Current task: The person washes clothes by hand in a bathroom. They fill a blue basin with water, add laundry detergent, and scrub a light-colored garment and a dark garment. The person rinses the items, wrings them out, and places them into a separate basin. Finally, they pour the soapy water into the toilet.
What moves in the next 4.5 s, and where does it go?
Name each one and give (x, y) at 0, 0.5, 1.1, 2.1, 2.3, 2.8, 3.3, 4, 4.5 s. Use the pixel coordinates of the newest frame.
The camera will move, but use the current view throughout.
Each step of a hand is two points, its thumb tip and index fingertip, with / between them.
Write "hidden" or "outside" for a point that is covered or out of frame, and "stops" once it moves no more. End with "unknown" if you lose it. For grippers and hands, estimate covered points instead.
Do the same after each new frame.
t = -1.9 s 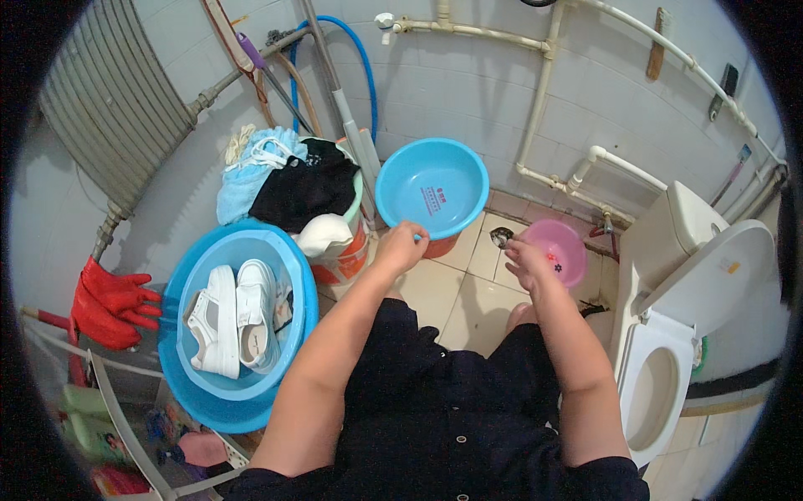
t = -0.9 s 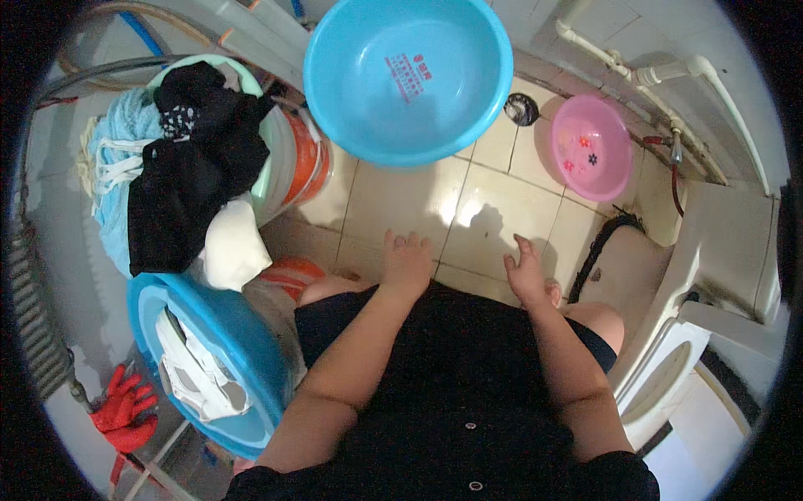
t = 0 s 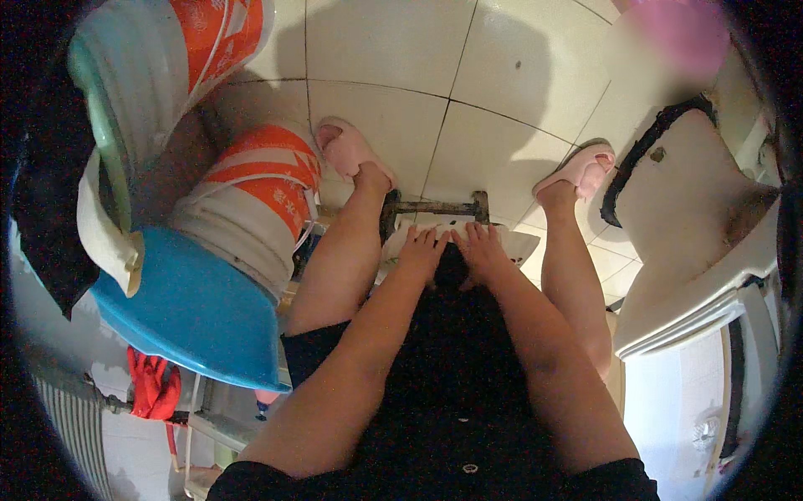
small dark-framed stool: (434, 223) (464, 205) (474, 174) (474, 174) (474, 174) (474, 174) (474, 174) (474, 174) hidden
white patterned seat cloth: (454, 243) (481, 240) (501, 206) (477, 246) (479, 243) (491, 251) (485, 250) hidden hidden
left hand: (430, 284)/(445, 232) (465, 272)/(469, 233) (474, 261)/(484, 228) (414, 285)/(394, 266) (436, 264)/(415, 228) (442, 245)/(450, 226) (438, 246)/(433, 208) (355, 430)/(353, 420) (446, 263)/(451, 255)
right hand: (466, 282)/(460, 228) (500, 274)/(489, 233) (506, 280)/(514, 222) (529, 261)/(559, 214) (522, 252)/(543, 213) (544, 257)/(544, 233) (534, 261)/(530, 216) (437, 484)/(414, 490) (471, 279)/(460, 259)

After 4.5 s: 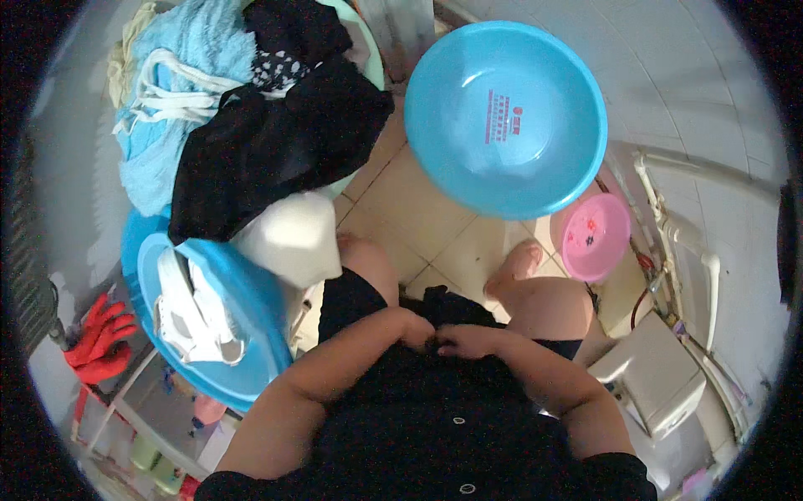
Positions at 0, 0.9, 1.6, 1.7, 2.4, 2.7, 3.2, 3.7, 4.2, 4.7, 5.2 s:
blue plastic basin with red label: (506, 119) (506, 119) (502, 117) (500, 109) (492, 108) (471, 96) (477, 103) (478, 103) (483, 103) (476, 99) (480, 111)
left hand: (415, 352)/(417, 350) (428, 316)/(429, 304) (467, 168)/(452, 149) (448, 145)/(438, 136) (439, 141)/(426, 133) (415, 138)/(405, 130) (427, 151)/(393, 137) (439, 154)/(398, 137) (443, 154)/(403, 137) (445, 146)/(408, 131) (448, 136)/(432, 118)
right hand: (441, 355)/(433, 347) (470, 312)/(467, 303) (567, 202)/(581, 180) (563, 184)/(582, 166) (558, 147)/(544, 143) (537, 128)/(523, 128) unknown

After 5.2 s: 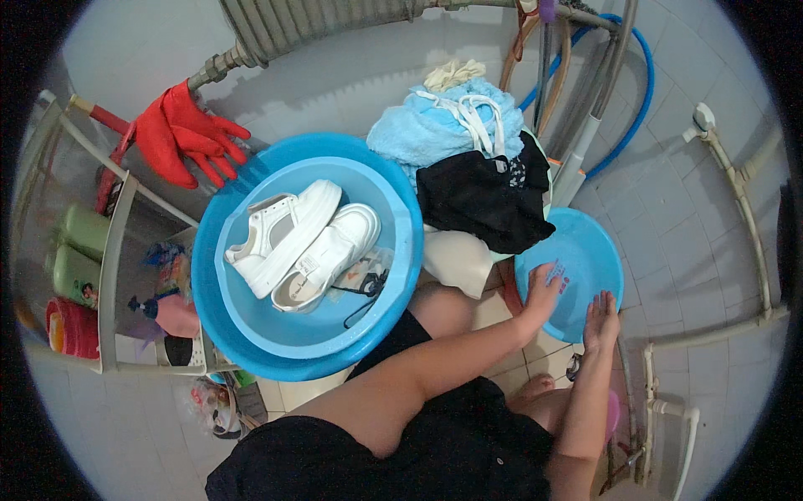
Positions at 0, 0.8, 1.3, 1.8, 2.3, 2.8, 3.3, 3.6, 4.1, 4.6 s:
black garment: (481, 204) (481, 204) (481, 204) (507, 206) (623, 145) (572, 293) (572, 293) (572, 293) (572, 293) (588, 277)
cream garment: (458, 261) (458, 261) (458, 261) (458, 261) (458, 261) (479, 244) (548, 127) (638, 194) (559, 273) (556, 287)
left hand: (556, 276)/(550, 263) (609, 198)/(612, 200) (561, 237)/(568, 221) (496, 156)/(503, 155) (631, 53)/(659, 45) (448, 276)/(480, 243) (538, 57)/(538, 46) (634, 120)/(637, 100) (539, 312)/(562, 289) (567, 259)/(558, 234)
right hand: (615, 296)/(608, 290) (619, 294)/(607, 285) (614, 292)/(604, 285) (603, 302)/(597, 297) (610, 295)/(601, 288) (616, 298)/(607, 298) (611, 300)/(602, 297) (619, 304)/(611, 300) (631, 311)/(624, 304) (629, 312)/(624, 304)

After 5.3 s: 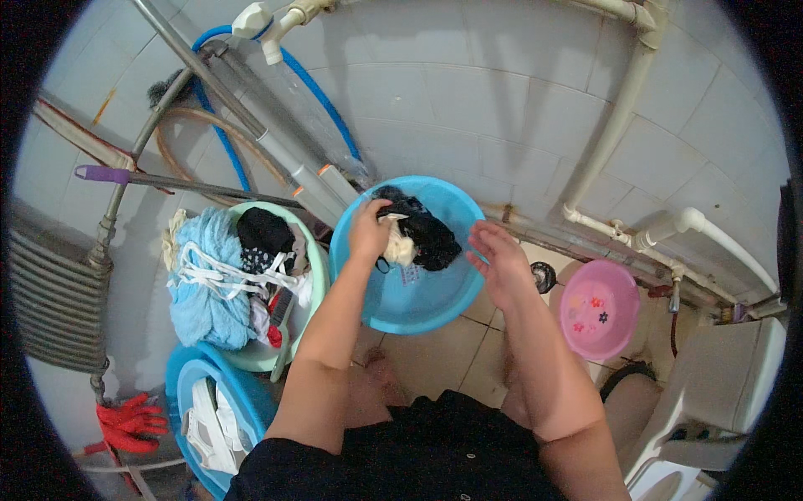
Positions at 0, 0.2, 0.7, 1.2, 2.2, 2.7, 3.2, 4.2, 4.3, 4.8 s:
black garment: (424, 229) (426, 240) (419, 226) (429, 249) (418, 232) (436, 246) (418, 232) stops
cream garment: (400, 244) (417, 288) (406, 257) (400, 266) (401, 252) (378, 263) (389, 266) (437, 263) (421, 253) (413, 263)
left hand: (392, 225)/(390, 208) (428, 259)/(418, 223) (398, 238)/(386, 221) (437, 272)/(425, 237) (416, 235)/(403, 215) (429, 280)/(431, 245) (406, 244)/(383, 212) (426, 263)/(430, 250) (414, 242)/(416, 232) (415, 289)/(415, 259)
right hand: (485, 233)/(479, 223) (479, 231)/(476, 224) (465, 230)/(459, 223) stops

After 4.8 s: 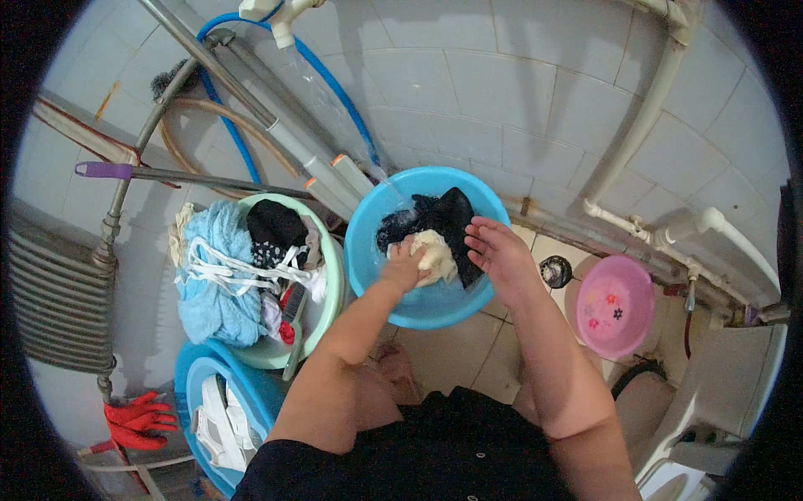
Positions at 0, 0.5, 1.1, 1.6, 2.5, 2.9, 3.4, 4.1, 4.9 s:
cream garment: (430, 256) (424, 250) (417, 244) (434, 257) (448, 267) (426, 257) (454, 267) (445, 275) (418, 257)
left hand: (430, 281)/(431, 251) (416, 261)/(412, 215) (404, 212)/(424, 212) (417, 238)/(410, 243) (439, 249)/(448, 246) (406, 223)/(426, 230) (436, 241)/(442, 246) (448, 301)/(449, 271) (403, 221)/(424, 224)
right hand: (486, 226)/(477, 219) (449, 223)/(447, 225) (408, 248)/(409, 245) (455, 229)/(460, 226) (457, 232)/(449, 239) (419, 245)/(420, 234) (448, 236)/(458, 230) (459, 235)/(470, 227) (398, 264)/(415, 227)

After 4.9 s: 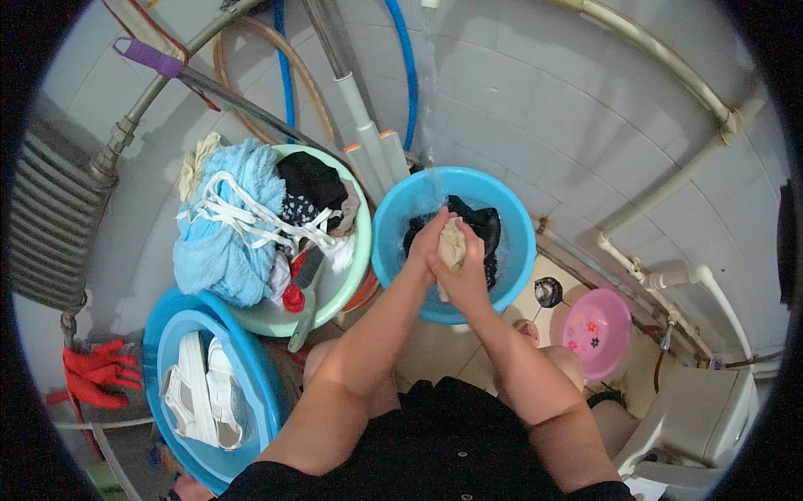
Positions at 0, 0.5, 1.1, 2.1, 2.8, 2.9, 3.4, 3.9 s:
cream garment: (452, 248) (449, 269) (459, 263) (450, 243) (445, 270) (460, 274) (456, 264) (452, 256)
left hand: (442, 210)/(458, 218) (444, 244)/(432, 236) (443, 287)/(452, 271) (441, 207)/(449, 212) (444, 288)/(451, 273) (454, 293)/(464, 277) (453, 248)/(461, 246) (448, 210)/(466, 224)
right hand: (437, 251)/(460, 219) (464, 239)/(471, 233) (487, 237)/(491, 231) (453, 235)/(451, 228) (473, 241)/(474, 233) (484, 244)/(481, 236) (488, 243)/(484, 243) (449, 236)/(447, 233)

